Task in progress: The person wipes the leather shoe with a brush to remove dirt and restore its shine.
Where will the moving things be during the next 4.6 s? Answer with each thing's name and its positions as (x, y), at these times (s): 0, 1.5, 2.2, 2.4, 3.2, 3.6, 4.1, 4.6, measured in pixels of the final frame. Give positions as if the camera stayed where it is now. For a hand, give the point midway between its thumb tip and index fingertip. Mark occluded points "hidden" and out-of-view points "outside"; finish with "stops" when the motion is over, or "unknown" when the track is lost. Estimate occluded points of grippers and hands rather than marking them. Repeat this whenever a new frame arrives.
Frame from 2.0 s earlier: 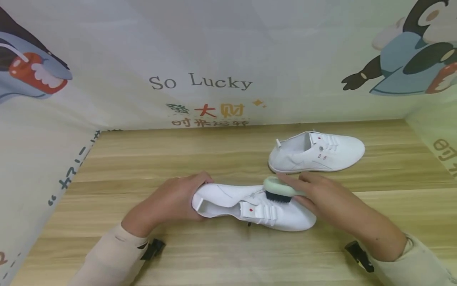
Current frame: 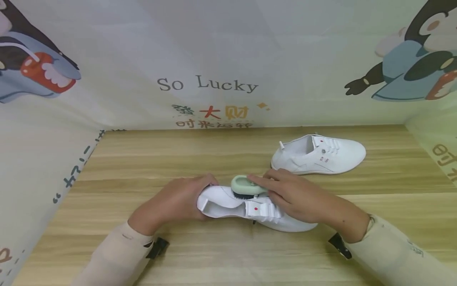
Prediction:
white leather shoe: (257, 209) (213, 155) (220, 155) stops
white leather shoe: (318, 156) (318, 156) (318, 156) (318, 156) (321, 157) (311, 165) (300, 190) (290, 208)
pale green shoe brush: (251, 188) (299, 188) (302, 193) (302, 196) (300, 201) (296, 209) (286, 222) (273, 225)
left hand: (212, 200) (176, 160) (201, 139) (229, 143) (279, 161) (267, 167) (250, 191) (233, 206)
right hand: (251, 181) (297, 181) (298, 186) (299, 189) (297, 193) (292, 200) (284, 214) (275, 221)

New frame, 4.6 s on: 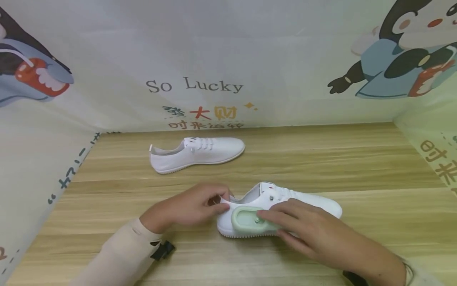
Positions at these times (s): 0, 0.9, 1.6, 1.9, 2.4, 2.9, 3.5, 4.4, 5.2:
pale green shoe brush: (257, 221) (246, 214) (251, 207) (257, 211) (244, 212) (247, 210) (249, 215) (243, 211) (252, 208)
right hand: (258, 217) (253, 212) (257, 206) (269, 208) (257, 211) (260, 209) (263, 212) (257, 212) (264, 208)

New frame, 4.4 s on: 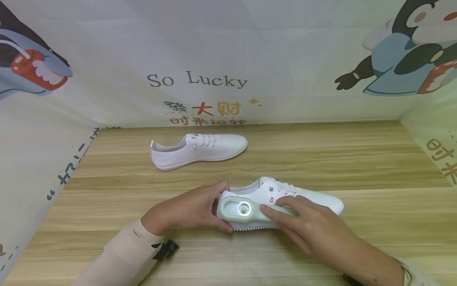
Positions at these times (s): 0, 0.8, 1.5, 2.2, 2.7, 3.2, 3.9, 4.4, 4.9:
white leather shoe: (277, 200) (277, 199) (277, 200) (277, 200) (277, 201) (277, 198) (277, 201) (277, 200) (267, 197)
pale green shoe brush: (247, 210) (256, 207) (250, 211) (260, 209) (251, 211) (260, 208) (253, 212) (255, 210) (259, 206)
left hand: (226, 211) (226, 211) (226, 211) (226, 210) (226, 211) (226, 211) (226, 212) (225, 211) (216, 210)
right hand: (261, 211) (269, 207) (264, 212) (272, 209) (264, 213) (272, 207) (265, 214) (267, 211) (270, 208)

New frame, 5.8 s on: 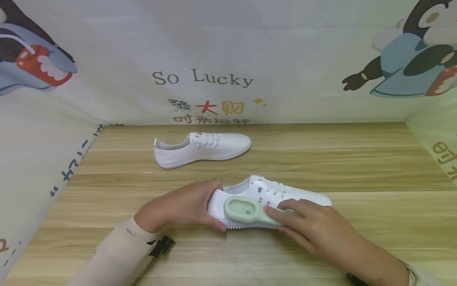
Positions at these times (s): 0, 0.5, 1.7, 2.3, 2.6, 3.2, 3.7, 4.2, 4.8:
white leather shoe: (268, 201) (267, 198) (267, 201) (267, 198) (263, 197) (249, 195) (249, 195) (249, 198) (250, 201)
pale green shoe brush: (251, 211) (262, 211) (255, 211) (261, 210) (263, 211) (274, 209) (273, 209) (279, 208) (280, 211)
left hand: (219, 209) (220, 209) (219, 210) (219, 209) (214, 210) (204, 202) stops
right hand: (264, 214) (274, 213) (270, 215) (275, 212) (277, 211) (287, 208) (278, 207) (280, 205) (282, 208)

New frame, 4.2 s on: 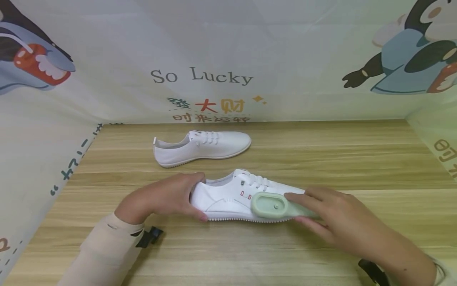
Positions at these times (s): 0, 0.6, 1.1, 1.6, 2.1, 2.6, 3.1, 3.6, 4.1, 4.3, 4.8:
pale green shoe brush: (278, 207) (280, 210) (268, 212) (278, 211) (288, 211) (290, 208) (299, 202) (292, 211) (299, 197) (302, 197) (303, 194)
right hand: (280, 204) (282, 207) (270, 209) (279, 208) (289, 207) (289, 206) (298, 202) (293, 208) (298, 198) (301, 197) (297, 191)

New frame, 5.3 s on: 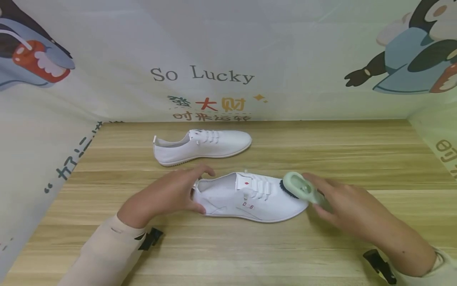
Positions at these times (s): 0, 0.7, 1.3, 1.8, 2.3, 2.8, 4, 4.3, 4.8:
pale green shoe brush: (303, 190) (309, 195) (295, 193) (307, 187) (309, 199) (297, 193) (297, 197) (301, 187) (308, 196)
right hand: (297, 186) (302, 191) (289, 189) (300, 184) (303, 194) (292, 190) (291, 193) (295, 185) (302, 192)

